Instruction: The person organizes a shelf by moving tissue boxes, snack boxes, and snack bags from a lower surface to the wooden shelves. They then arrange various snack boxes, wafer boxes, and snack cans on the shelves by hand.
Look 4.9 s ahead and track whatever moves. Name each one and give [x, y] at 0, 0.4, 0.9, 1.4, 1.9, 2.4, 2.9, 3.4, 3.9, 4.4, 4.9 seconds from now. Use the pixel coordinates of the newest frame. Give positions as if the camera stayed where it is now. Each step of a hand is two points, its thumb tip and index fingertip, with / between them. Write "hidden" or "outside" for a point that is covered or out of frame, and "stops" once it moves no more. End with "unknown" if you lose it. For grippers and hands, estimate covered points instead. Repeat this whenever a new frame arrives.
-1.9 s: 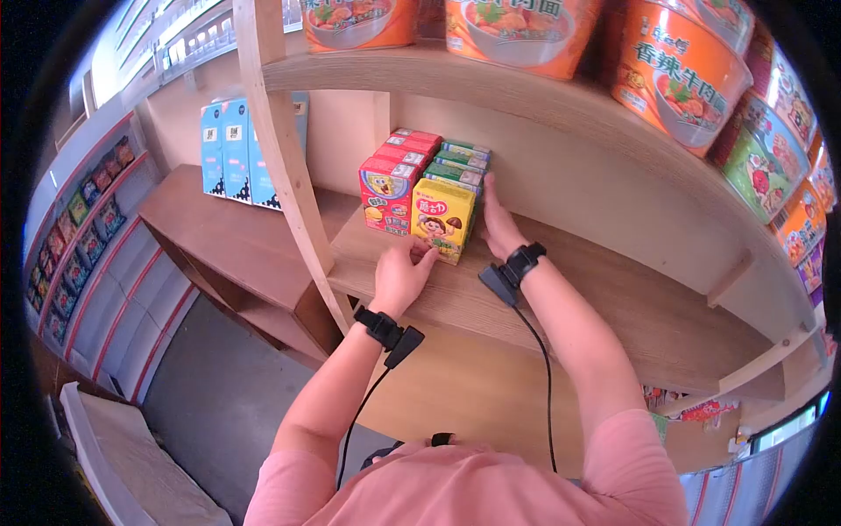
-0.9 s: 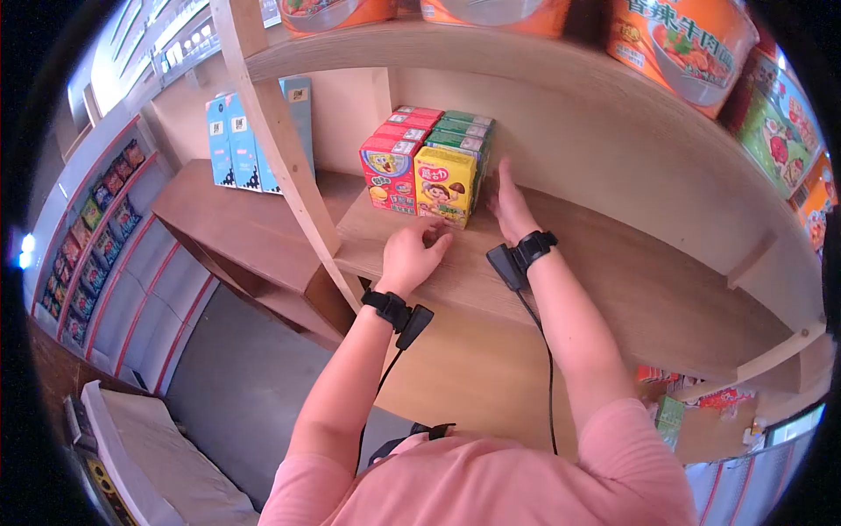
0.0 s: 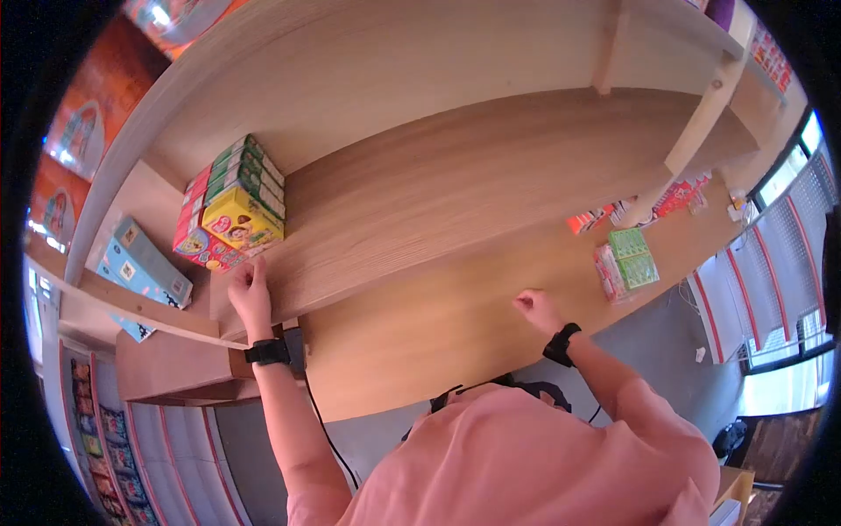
white Bebin snack boxes: hidden hidden hidden [523, 248] [501, 297] [463, 322] [446, 335] [377, 351] [330, 219] [298, 163] [292, 157]
left hand: [258, 255]/[258, 277] [257, 258]/[254, 282] [257, 255]/[256, 281] [259, 256]/[260, 278] [274, 271]/[274, 290] [441, 327]/[439, 325] [432, 353]/[418, 328] [390, 391]/[307, 314] [339, 279]/[262, 209] [320, 254]/[271, 221] [297, 240]/[273, 228]
right hand: [512, 306]/[516, 306] [515, 251]/[536, 235] [502, 231]/[531, 217] [511, 257]/[542, 238] [518, 329]/[538, 291] [494, 344]/[496, 296] [459, 346]/[464, 286] [417, 399]/[312, 348] [345, 265]/[322, 197] [297, 195]/[292, 147] [290, 186]/[289, 163]

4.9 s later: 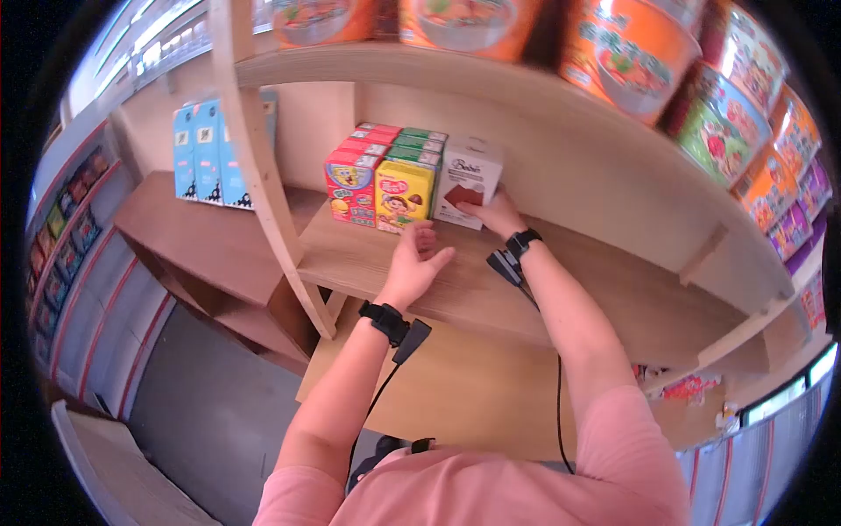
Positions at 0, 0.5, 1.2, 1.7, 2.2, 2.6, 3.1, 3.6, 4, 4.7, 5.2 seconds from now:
dark blue Oreo boxes with chocolate swirl: hidden hidden hidden hidden [576, 370] [541, 380] [518, 398] [515, 400] [530, 403] [581, 306] [541, 226]
left hand: [452, 252]/[432, 226] [451, 255]/[448, 246] [451, 256]/[450, 251] [448, 254]/[447, 253] [450, 254]/[448, 254] [454, 260]/[455, 256] [497, 423]/[541, 385] [493, 415]/[523, 377] [503, 418]/[526, 377] [542, 354]/[529, 272] [466, 272]/[452, 266]
right hand: [459, 205]/[467, 186] [514, 387]/[523, 380] [582, 349]/[600, 348] [563, 350]/[589, 350] [572, 361]/[597, 363] [532, 410]/[560, 401] [511, 425]/[530, 400] [509, 424]/[536, 399] [530, 445]/[541, 431] [598, 324]/[619, 294] [552, 233]/[565, 198]

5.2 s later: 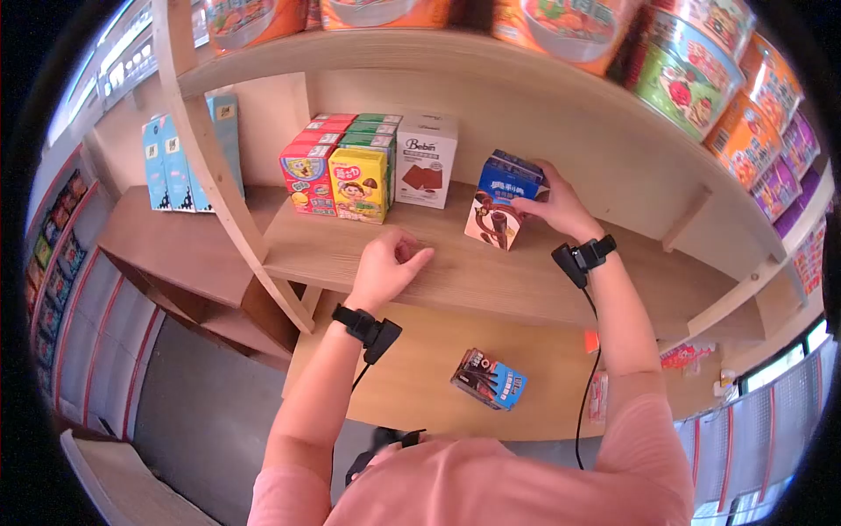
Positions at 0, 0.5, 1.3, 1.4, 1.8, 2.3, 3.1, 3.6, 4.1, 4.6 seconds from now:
dark blue Oreo boxes with chocolate swirl: [503, 199] [478, 161] stops
light blue and brown wafer roll boxes: [490, 379] [490, 379] [490, 379] [490, 379] [492, 377] [496, 383] [534, 315] [520, 250] [524, 178] [521, 172]
left hand: [427, 252]/[413, 247] [424, 252]/[407, 252] [433, 258]/[419, 252] [432, 259]/[419, 252] [431, 263]/[420, 253] [470, 315]/[468, 292] [527, 360]/[512, 294] [502, 282]/[487, 237] [477, 251]/[470, 237] [477, 254]/[470, 242]
right hand: [514, 204]/[527, 168] [483, 165]/[498, 127] [512, 397]/[535, 366] [503, 410]/[529, 372] [500, 407]/[518, 370] [508, 408]/[513, 374] [525, 391]/[580, 304] [514, 283]/[533, 236] [519, 203]/[528, 175] [514, 201]/[528, 184]

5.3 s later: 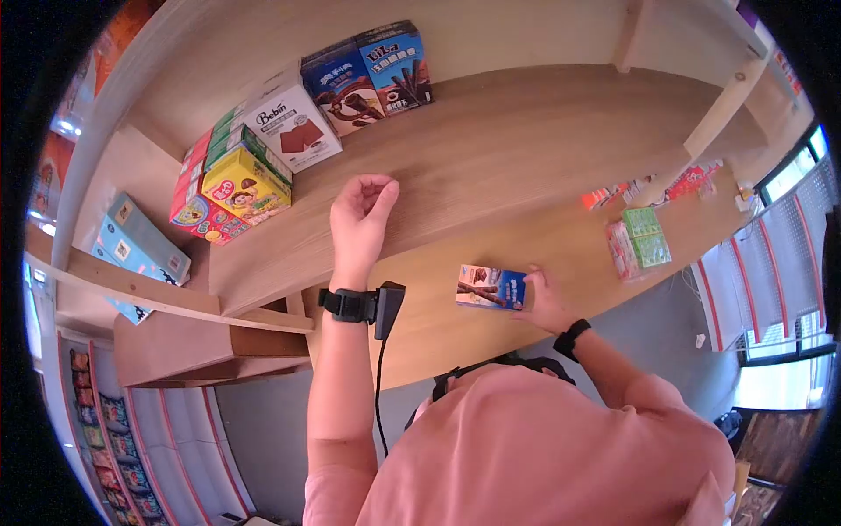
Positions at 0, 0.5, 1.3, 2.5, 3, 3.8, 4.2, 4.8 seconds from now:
blue Oreo wafer stick boxes: [491, 288] [489, 289] [505, 298] [474, 59] [452, 55] stops
left hand: [392, 185]/[387, 182] [464, 263]/[463, 255] [511, 327]/[489, 283] [385, 193]/[370, 190] stops
right hand: [516, 305]/[529, 280] [514, 310]/[518, 288] [540, 293]/[542, 257] [483, 78]/[484, 57] [455, 84]/[465, 64] [527, 262]/[537, 259] [588, 191]/[604, 180] [591, 176]/[600, 166]

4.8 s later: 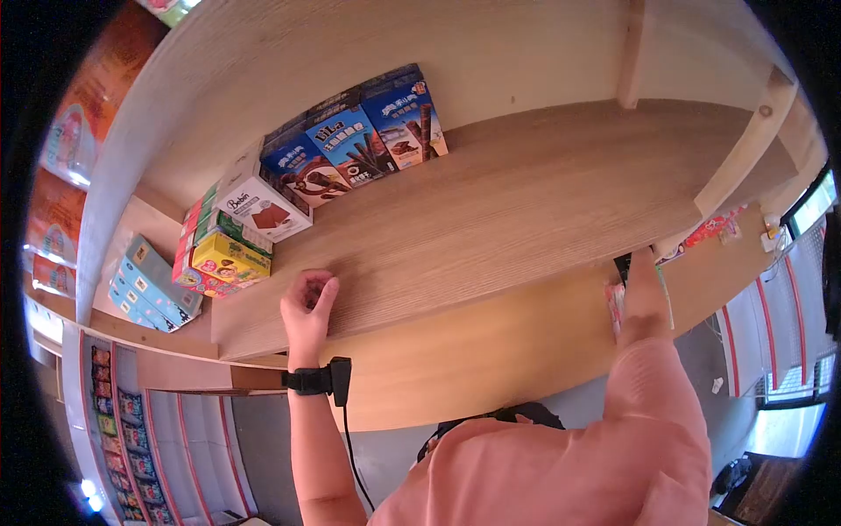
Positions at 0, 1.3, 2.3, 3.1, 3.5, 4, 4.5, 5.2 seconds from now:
green and pink gum packs: [639, 302] [639, 302] [637, 295] [641, 304] [616, 309] [584, 308] stops
purple Danisa cookie boxes: hidden [660, 239] [660, 239] [660, 239] [660, 239] [660, 239] [657, 239] [700, 294]
left hand: [333, 280]/[329, 279] [350, 285]/[342, 278] [339, 280]/[335, 276] [448, 445]/[440, 441] [483, 524]/[469, 522] [502, 499]/[487, 495] [506, 485]/[486, 484] [491, 403]/[479, 397]
right hand: [594, 229]/[606, 216] [511, 281]/[530, 291] [639, 307]/[669, 301] [643, 310]/[653, 303] [612, 314]/[624, 306] [636, 284]/[624, 292] [663, 235]/[651, 240] [705, 298]/[712, 290]

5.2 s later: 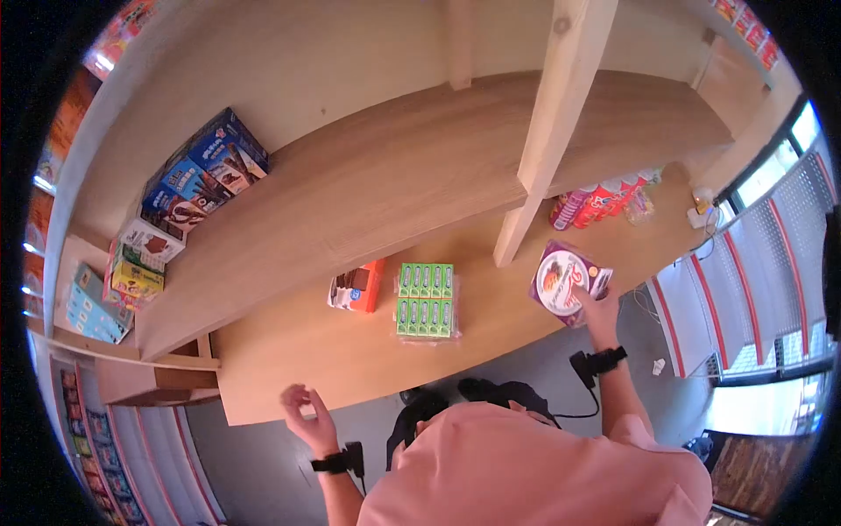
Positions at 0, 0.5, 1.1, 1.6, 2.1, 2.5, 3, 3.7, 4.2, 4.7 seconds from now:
orange and white Kinder chocolate pack: [356, 287] [356, 287] [356, 287] [356, 287] [356, 287] [356, 287] [356, 287] [352, 287] [354, 316] [316, 343]
purple Danisa cookie boxes: [568, 281] [339, 267] [288, 140] [294, 133] [284, 131] stops
left hand: [312, 392]/[297, 385] [197, 273]/[190, 266] [209, 275]/[208, 273] [207, 274]/[205, 271] [203, 275]/[203, 274] [203, 273]/[204, 273] [241, 324]/[239, 329] [352, 289]/[348, 283] [347, 342]/[348, 335] [336, 371]/[336, 365]
right hand: [576, 286]/[593, 275] [373, 280]/[399, 177] [278, 142]/[275, 94] [299, 135]/[319, 71] [300, 146]/[301, 121] [306, 145]/[315, 121] [345, 274]/[344, 274] [344, 294]/[376, 295] [346, 319]/[357, 324] [328, 366]/[344, 325]

